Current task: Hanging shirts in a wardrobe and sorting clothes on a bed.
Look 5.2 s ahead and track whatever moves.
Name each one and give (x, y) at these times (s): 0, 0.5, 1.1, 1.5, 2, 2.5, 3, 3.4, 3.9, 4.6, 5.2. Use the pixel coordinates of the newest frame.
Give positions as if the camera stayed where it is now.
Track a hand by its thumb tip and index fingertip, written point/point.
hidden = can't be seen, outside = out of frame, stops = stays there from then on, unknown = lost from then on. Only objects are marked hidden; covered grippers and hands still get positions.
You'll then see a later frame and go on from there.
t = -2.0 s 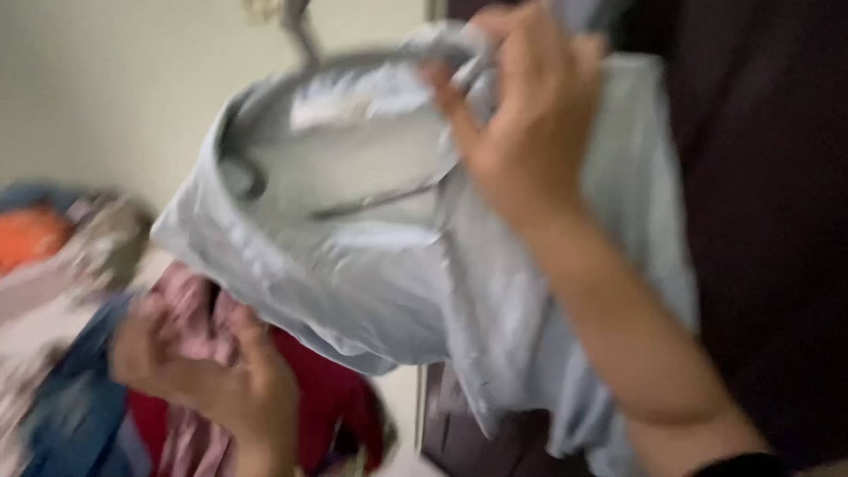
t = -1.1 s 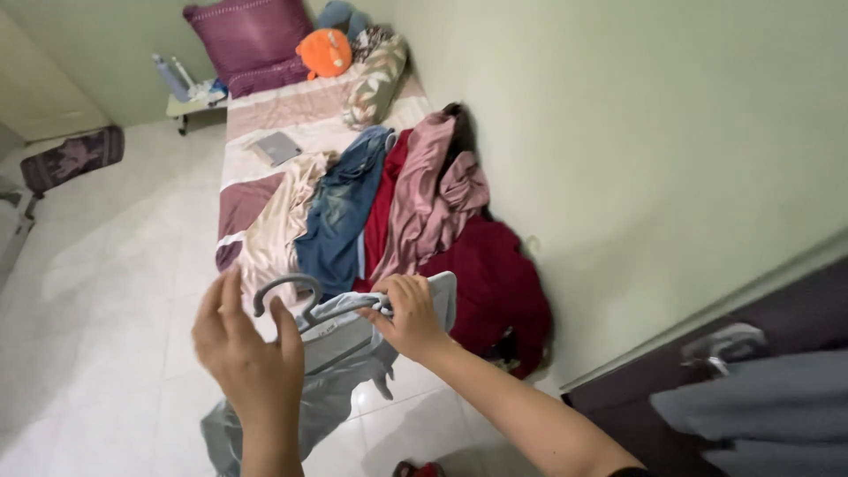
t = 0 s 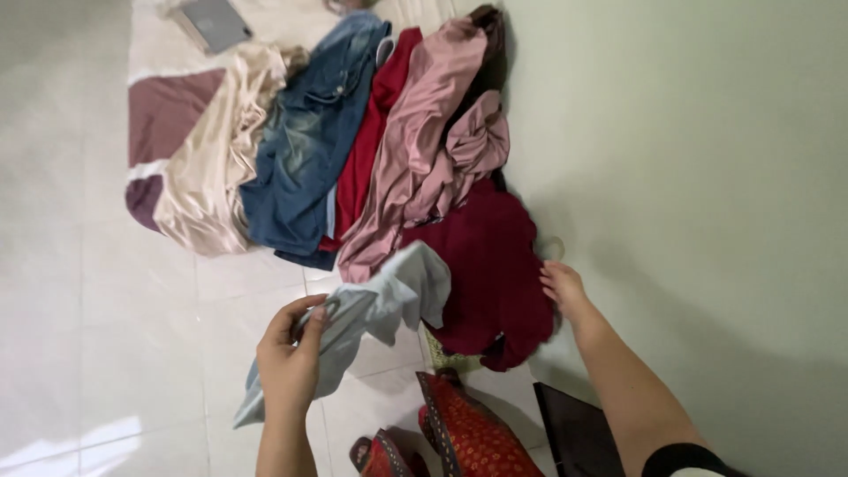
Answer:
light blue shirt on a hanger: (355, 318) (416, 233) (429, 216) (417, 224) (396, 250) (389, 297) (323, 406) outside outside outside outside
maroon shirt on a hanger: (488, 272) (488, 272) (488, 272) (486, 282) (489, 266) (452, 275) (375, 328) (299, 375) (187, 443) outside outside
left hand: (321, 310)/(319, 299) (388, 254)/(386, 247) (421, 234)/(410, 220) (406, 252)/(398, 239) (372, 277)/(359, 265) (367, 304)/(355, 284) (278, 390)/(249, 356) outside outside outside outside
right hand: (547, 265)/(543, 261) (550, 252)/(554, 254) (545, 253)/(565, 261) (548, 258)/(562, 257) (571, 234)/(562, 242) (487, 240)/(473, 246) (289, 370)/(281, 363) outside outside outside outside

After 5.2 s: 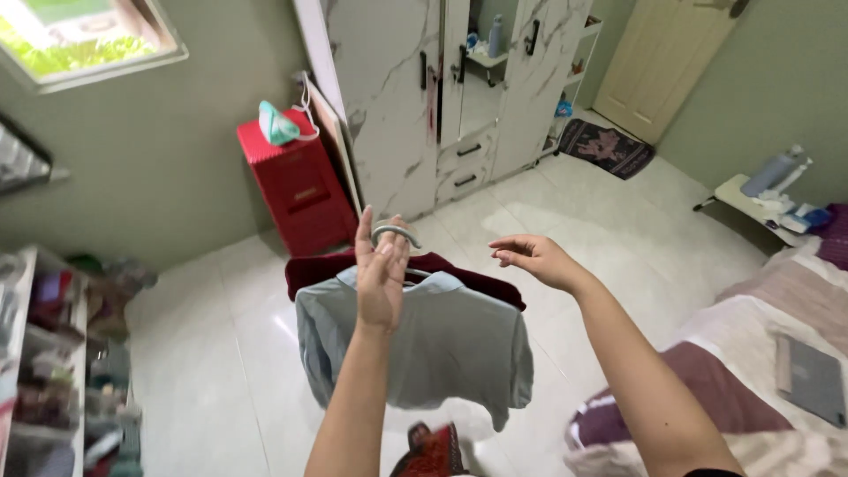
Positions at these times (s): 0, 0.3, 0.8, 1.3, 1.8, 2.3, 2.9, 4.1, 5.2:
light blue shirt on a hanger: (424, 342) (401, 222) (409, 102) (395, 60) (392, 42) (411, 39) (444, 40) (486, 73) (464, 67)
maroon shirt on a hanger: (444, 272) (420, 155) (417, 61) (399, 38) (366, 19) (372, 26) (406, 27) (512, 66) (489, 79)
mirrored wardrobe door: (477, 66) (477, 66) (477, 66) outside outside outside outside outside outside
left hand: (386, 249)/(367, 211) (388, 142)/(371, 111) (395, 67)/(376, 42) (388, 48)/(371, 31) (393, 17)/(389, 4) (412, 22)/(408, 7) (437, 25)/(433, 10) (490, 27)/(496, 32) (506, 30)/(506, 35)
right hand: (501, 256)/(491, 247) (480, 177)/(474, 173) (478, 87)/(474, 84) (444, 40)/(441, 28) (456, 14)/(449, 1) (491, 30)/(491, 24) (584, 26)/(594, 7) (508, 43)/(504, 31) (512, 68)/(516, 63)

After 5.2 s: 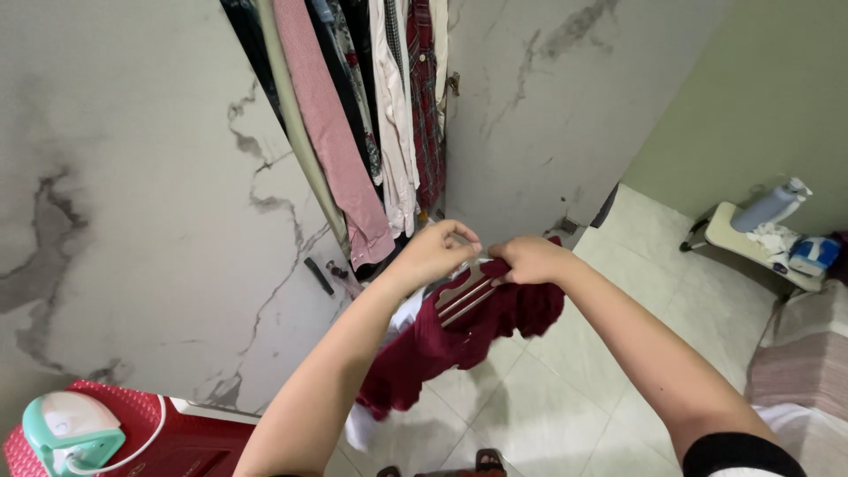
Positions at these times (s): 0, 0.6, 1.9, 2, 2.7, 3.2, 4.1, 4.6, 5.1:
light blue shirt on a hanger: (408, 313) (438, 240) hidden hidden hidden outside hidden hidden outside
maroon shirt on a hanger: (464, 331) (507, 313) (529, 296) (525, 305) (463, 360) (427, 419) outside outside outside
wide marble-patterned wardrobe door: (152, 212) (145, 206) (114, 228) (72, 230) outside outside outside stops
left hand: (478, 250)/(474, 244) (332, 264)/(322, 271) (347, 355)/(334, 360) (345, 390)/(333, 397) outside outside outside outside/(333, 428) (420, 445)/(396, 430)
right hand: (496, 285)/(497, 263) (530, 254)/(538, 233) (545, 236)/(555, 215) (537, 244)/(548, 225) (468, 293)/(476, 257) (430, 348)/(437, 307) (487, 434)/(488, 383) (484, 436)/(475, 384) (479, 425)/(461, 371)

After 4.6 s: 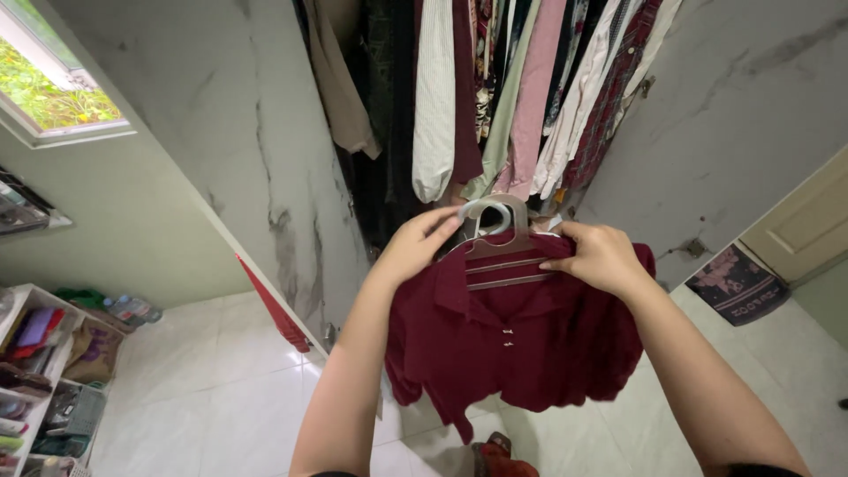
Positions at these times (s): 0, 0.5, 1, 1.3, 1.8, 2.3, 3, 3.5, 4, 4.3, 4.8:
light blue shirt on a hanger: hidden (444, 260) (401, 196) (411, 183) (426, 165) (440, 147) (452, 144) (453, 132) (452, 122) (448, 108) (439, 109)
maroon shirt on a hanger: (517, 331) (515, 314) (507, 273) (525, 238) (557, 140) (563, 113) (578, 111) (580, 101) (582, 76) (577, 75) (572, 63)
bunch of hanging white, plum and peach tops: (444, 99) (444, 99) (444, 99) (444, 99) (444, 99) (374, 36) outside (357, 22) outside stops
bunch of hanging patterned, cream and pale blue tops: (484, 73) (484, 73) (484, 73) (484, 73) (484, 73) (484, 73) (484, 73) (484, 73) outside outside outside
left hand: (457, 222)/(461, 208) (510, 229)/(496, 225) (544, 144)/(527, 141) (569, 95)/(550, 90) outside outside outside outside outside outside outside
right hand: (544, 268)/(554, 238) (542, 270)/(548, 233) (547, 220)/(546, 202) (561, 166)/(565, 159) (601, 50)/(623, 35) outside (652, 16)/(676, 3) (644, 6)/outside outside outside outside

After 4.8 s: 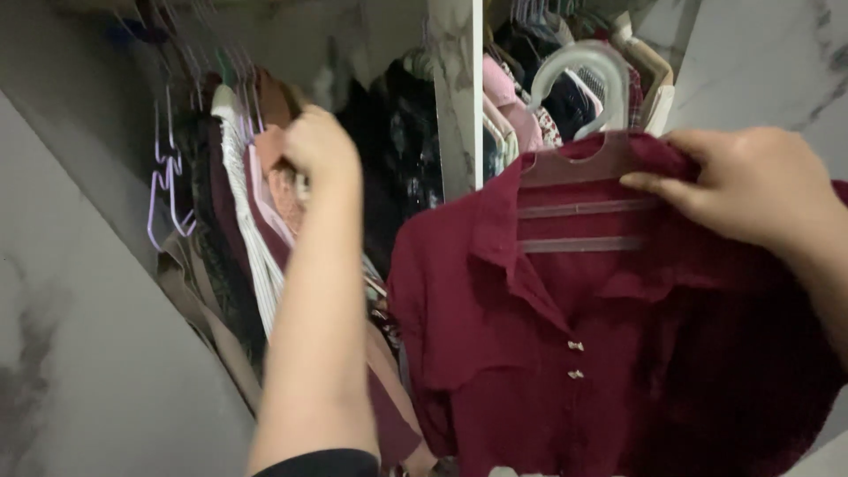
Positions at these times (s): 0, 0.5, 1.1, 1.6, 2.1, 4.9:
light blue shirt on a hanger: (427, 412) (413, 420) (465, 408) (660, 428) (496, 323) (479, 322)
maroon shirt on a hanger: (603, 325) (613, 308) (693, 333) (474, 302) (399, 234) (416, 286)
wide marble-patterned wardrobe door: (86, 331) (86, 331) (86, 331) (86, 331) (86, 331) outside
bunch of hanging patterned, cream and pale blue tops: (311, 199) (295, 224) (280, 220) (288, 203) stops
black top: (371, 172) (371, 172) (350, 238) (326, 253) (286, 197) (345, 254)
left hand: (312, 120)/(305, 112) (284, 151)/(277, 108) (418, 362)/(395, 320) (397, 322)/(366, 291) (342, 233)/(313, 223) outside
right hand: (634, 183)/(664, 155) (651, 131)/(693, 94) (709, 126)/(759, 97) (461, 58)/(506, 43) (394, 43)/(394, 36) (577, 383)/(571, 347)

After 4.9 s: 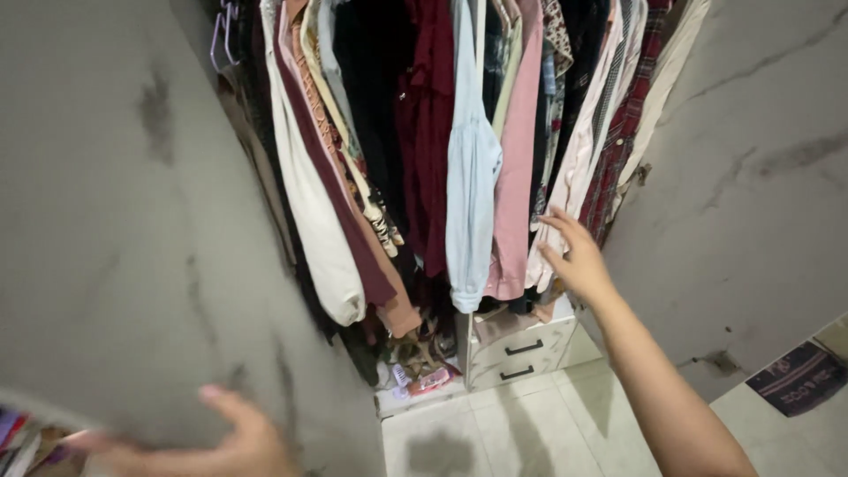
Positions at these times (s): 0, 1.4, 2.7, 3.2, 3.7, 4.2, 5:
wide marble-patterned wardrobe door: (139, 232) (459, 207) hidden hidden hidden hidden hidden
left hand: (207, 403)/(110, 450) (546, 237)/(524, 193) outside unknown
right hand: (540, 246)/(544, 219) (711, 440)/(736, 409) unknown

